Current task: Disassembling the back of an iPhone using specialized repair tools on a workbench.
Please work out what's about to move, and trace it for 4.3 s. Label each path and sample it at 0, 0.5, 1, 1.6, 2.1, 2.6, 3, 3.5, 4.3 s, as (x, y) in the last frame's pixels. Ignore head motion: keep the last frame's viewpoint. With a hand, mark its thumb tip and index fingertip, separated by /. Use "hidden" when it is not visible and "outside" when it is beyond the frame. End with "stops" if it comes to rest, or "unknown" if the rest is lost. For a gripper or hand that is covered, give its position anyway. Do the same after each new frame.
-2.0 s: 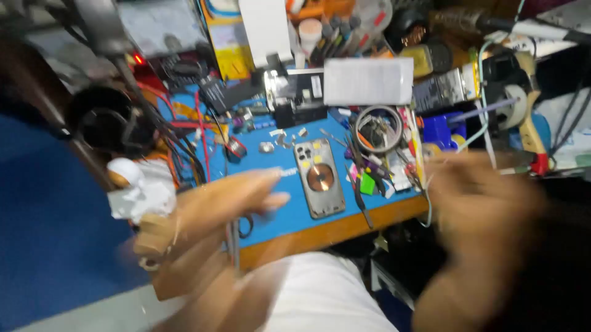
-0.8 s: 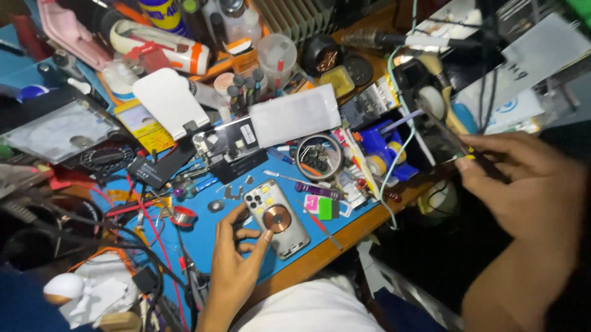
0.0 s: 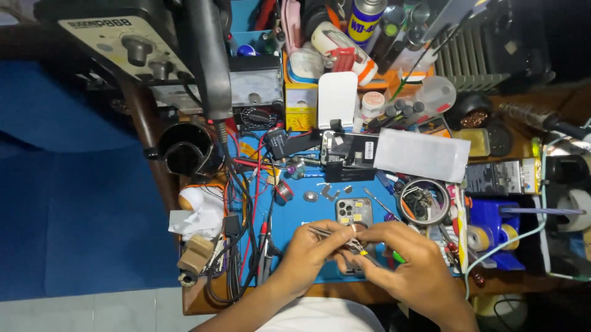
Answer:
iPhone with exposed copper coil: (355, 226) (355, 226) (355, 226) (355, 226) (355, 226) (355, 226) (355, 226) (360, 236) (361, 237)
black and yellow cutting pliers: (355, 246) (372, 240) (304, 30) outside hidden hidden hidden hidden hidden
left hand: (352, 233)/(360, 234) (344, 238)/(350, 215) (341, 242)/(336, 228) (341, 240)/(335, 226) (340, 241)/(337, 229) (336, 251)/(334, 236) (340, 266)/(335, 235) (353, 265)/(341, 232) (352, 246)/(357, 242)
right hand: (355, 260)/(357, 238) (388, 260)/(383, 223) (334, 55)/(305, 9) (262, 3)/outside (264, 2)/(249, 3) unknown

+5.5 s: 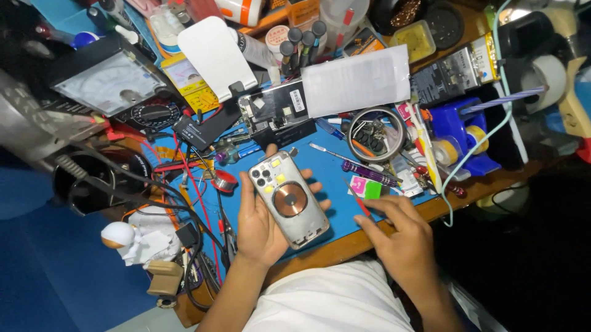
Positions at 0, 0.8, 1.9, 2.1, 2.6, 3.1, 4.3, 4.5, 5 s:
iPhone with exposed copper coil: (289, 200) (302, 202) (288, 211) (296, 204) (294, 204) (292, 209) (292, 189) stops
red-handled metal scraper tool: (365, 209) (413, 228) (437, 222) (432, 224) (372, 271) (377, 273) (382, 255) stops
left hand: (243, 175)/(277, 147) (263, 164)/(302, 146) (232, 176)/(279, 149) (238, 166)/(289, 141) (233, 171)/(281, 140) (226, 176)/(274, 141) (227, 151)/(278, 119) (225, 152)/(277, 118) (219, 156)/(268, 119)
right hand: (356, 220)/(361, 203) (417, 227)/(403, 199) (410, 211)/(409, 200) (400, 213)/(410, 199) (344, 246)/(352, 246) (346, 249)/(357, 248) (351, 248)/(357, 243) stops

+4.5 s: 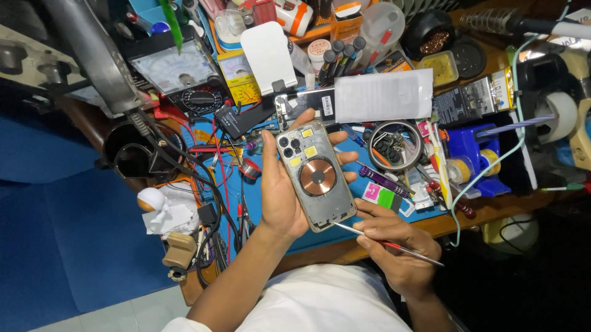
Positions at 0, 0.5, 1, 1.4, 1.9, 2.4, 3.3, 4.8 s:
iPhone with exposed copper coil: (316, 176) (315, 176) (306, 168) (310, 177) (321, 203) (314, 212) (316, 210) (311, 214)
red-handled metal scraper tool: (390, 244) (392, 243) (417, 214) (394, 198) (396, 205) (367, 216) (315, 178) (314, 184)
left hand: (266, 133)/(314, 112) (260, 136)/(306, 112) (227, 166)/(281, 113) (205, 204)/(282, 122) (269, 177)/(308, 169) (308, 235)/(297, 192) (316, 233)/(296, 192) unknown
right hand: (358, 239)/(366, 236) (360, 236)/(367, 232) (419, 199)/(401, 175) (359, 186)/(361, 153) (361, 198)/(364, 172) (345, 212)/(350, 190) (329, 171)/(336, 178) outside

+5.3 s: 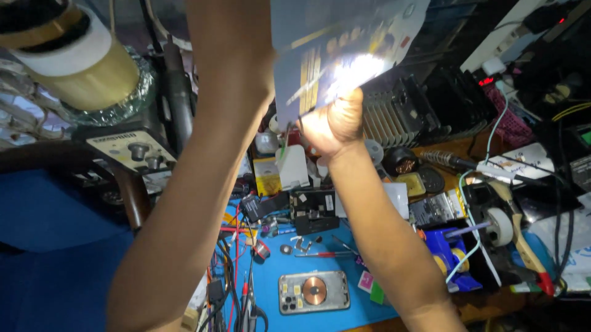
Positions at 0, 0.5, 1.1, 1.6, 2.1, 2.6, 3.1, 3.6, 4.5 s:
iPhone with exposed copper coil: (314, 291) (314, 291) (314, 291) (314, 291) (314, 291) (314, 291) (316, 289) (317, 294) (324, 232)
red-handled metal scraper tool: (325, 255) (325, 255) (325, 255) (325, 255) (325, 255) (322, 255) (339, 246) (347, 274) (376, 232)
work lamp with printed grey shade: (337, 53) (331, 66) (316, 76) (281, 99) hidden hidden hidden hidden (223, 122)
right hand: (343, 77)/(312, 42) (337, 72)/(318, 39) (362, 72)/(299, 61) unknown

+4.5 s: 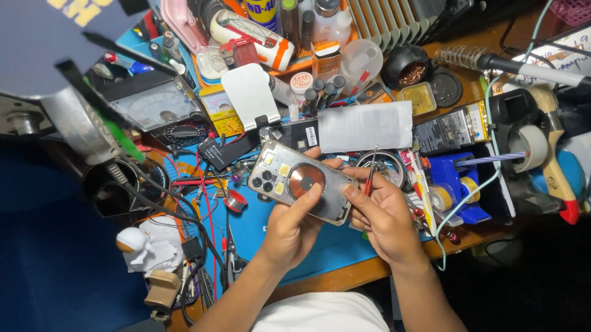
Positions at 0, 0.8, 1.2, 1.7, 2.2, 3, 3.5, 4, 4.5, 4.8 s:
iPhone with exposed copper coil: (303, 183) (327, 259) (314, 270) (310, 253) (319, 260) (322, 266) (324, 264) (328, 265) stops
red-handled metal scraper tool: (369, 179) (382, 197) (358, 212) (394, 210) (373, 240) (376, 244) (373, 242) (380, 243) stops
left hand: (318, 189)/(316, 152) (301, 248)/(312, 194) (306, 212)/(353, 241) (287, 198)/(334, 199) (300, 201)/(349, 206) (306, 204)/(352, 210) (307, 202)/(357, 208) (311, 203)/(362, 211) stops
right hand: (349, 189)/(342, 174) (363, 215)/(349, 201) (341, 222)/(324, 210) (386, 214)/(383, 201) (355, 235)/(357, 229) (356, 239)/(359, 230) (357, 236)/(359, 229) (361, 238)/(364, 231) stops

